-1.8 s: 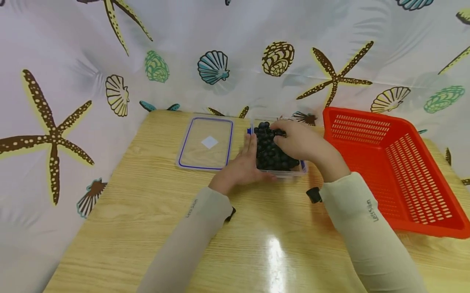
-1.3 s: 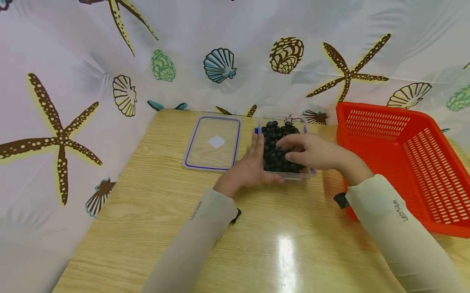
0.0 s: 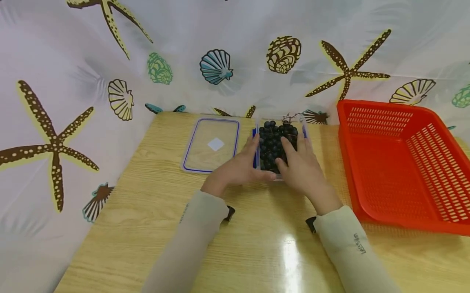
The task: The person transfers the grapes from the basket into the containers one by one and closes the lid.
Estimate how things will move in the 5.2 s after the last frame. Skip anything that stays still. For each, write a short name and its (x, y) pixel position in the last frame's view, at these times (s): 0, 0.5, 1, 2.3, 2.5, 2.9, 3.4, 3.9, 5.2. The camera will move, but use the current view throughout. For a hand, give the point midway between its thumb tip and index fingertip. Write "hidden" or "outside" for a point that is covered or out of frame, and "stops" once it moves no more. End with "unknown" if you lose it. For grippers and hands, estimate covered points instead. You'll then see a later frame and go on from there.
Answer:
clear plastic lid with blue rim: (212, 146) (212, 146) (211, 154) (215, 114) (220, 108) (233, 110) (278, 112) (289, 121) (283, 139)
bunch of dark grapes: (277, 144) (297, 144) stops
left hand: (251, 151) (194, 146) (185, 147) (181, 113) (183, 112) (197, 114) (239, 115) (256, 114) (259, 143)
right hand: (262, 148) (225, 145) (218, 150) (238, 124) (241, 120) (261, 116) (289, 107) (301, 116) (293, 140)

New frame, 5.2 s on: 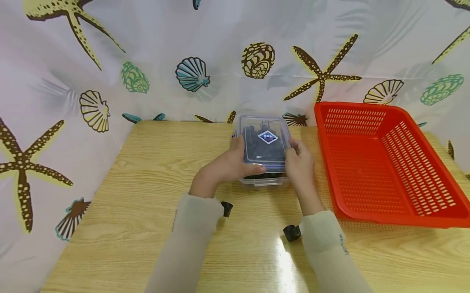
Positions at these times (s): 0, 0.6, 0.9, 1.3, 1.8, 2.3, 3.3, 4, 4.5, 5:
left hand: (239, 148) (238, 151) (237, 157) (239, 165) (234, 163) (234, 159) (234, 157) (234, 155) (231, 153) (232, 151)

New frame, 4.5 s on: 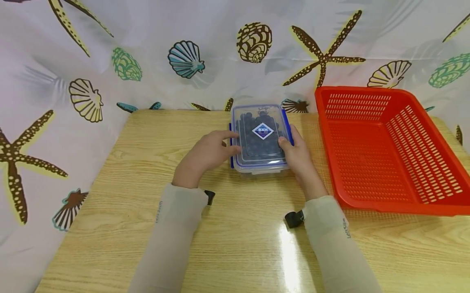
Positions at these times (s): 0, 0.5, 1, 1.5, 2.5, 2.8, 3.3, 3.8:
left hand: (228, 142) (229, 141) (229, 143) (229, 142) (238, 143) (238, 144) (236, 140) (239, 142)

